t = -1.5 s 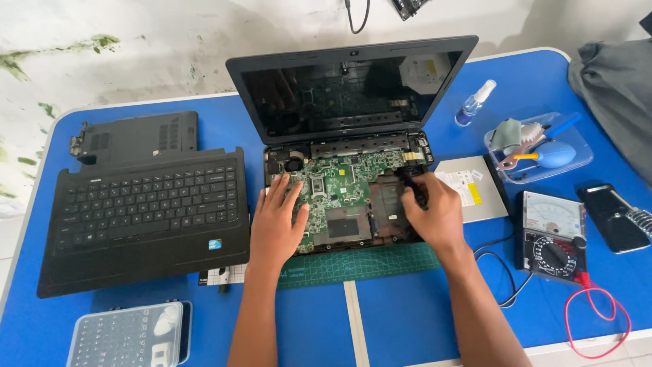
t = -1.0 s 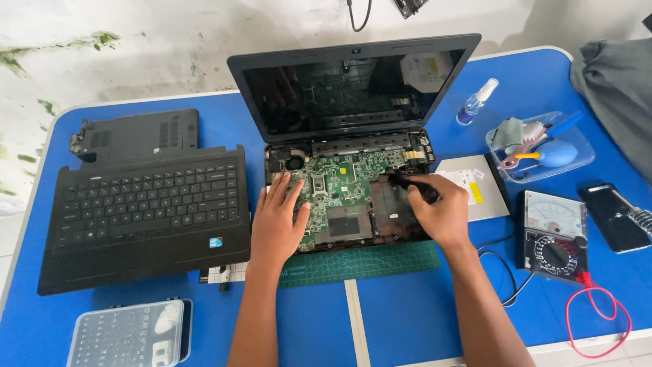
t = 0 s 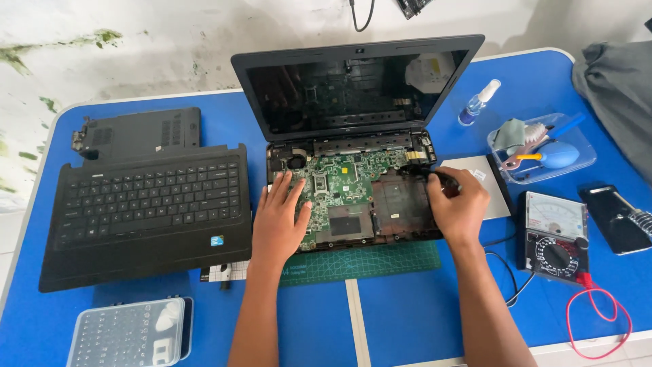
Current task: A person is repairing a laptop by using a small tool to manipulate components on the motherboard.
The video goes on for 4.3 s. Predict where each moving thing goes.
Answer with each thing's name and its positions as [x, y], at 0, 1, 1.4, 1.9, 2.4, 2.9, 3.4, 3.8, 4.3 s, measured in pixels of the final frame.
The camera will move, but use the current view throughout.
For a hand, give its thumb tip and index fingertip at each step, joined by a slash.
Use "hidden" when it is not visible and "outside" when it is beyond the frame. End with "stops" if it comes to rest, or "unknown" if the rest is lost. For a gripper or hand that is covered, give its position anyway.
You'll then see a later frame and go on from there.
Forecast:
small black cleaning brush: [430, 175] [438, 180] [437, 175] [434, 169] [428, 185] [438, 179] [396, 191] [402, 185] [401, 202]
right hand: [434, 176]/[436, 170] [432, 175]/[432, 172] [435, 173]/[434, 169] [439, 171]/[441, 167] [430, 176]/[430, 182] [436, 174]/[436, 174] [388, 197]/[382, 190] [405, 192]/[397, 190] [403, 193]/[403, 207]

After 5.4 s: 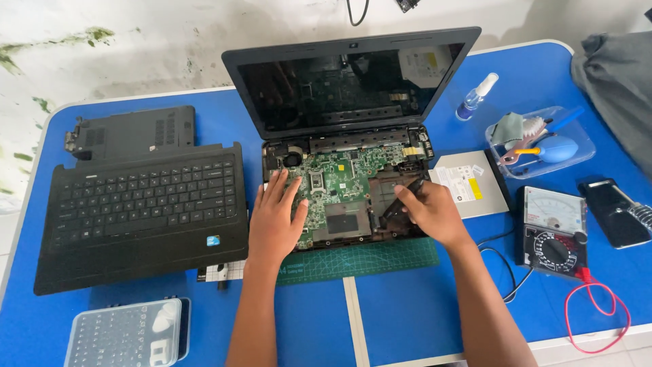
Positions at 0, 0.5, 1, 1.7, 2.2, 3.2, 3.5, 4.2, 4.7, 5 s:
small black cleaning brush: [401, 199] [403, 202] [425, 189] [432, 186] [440, 182] [440, 180] [440, 177] [440, 167] [445, 166] [444, 163]
right hand: [397, 191]/[405, 214] [395, 190]/[405, 211] [417, 180]/[427, 198] [418, 180]/[436, 195] [429, 177]/[440, 192] [432, 169]/[436, 176] [427, 170]/[431, 174] [434, 167]/[442, 158] [442, 167]/[446, 161] [440, 167]/[446, 160]

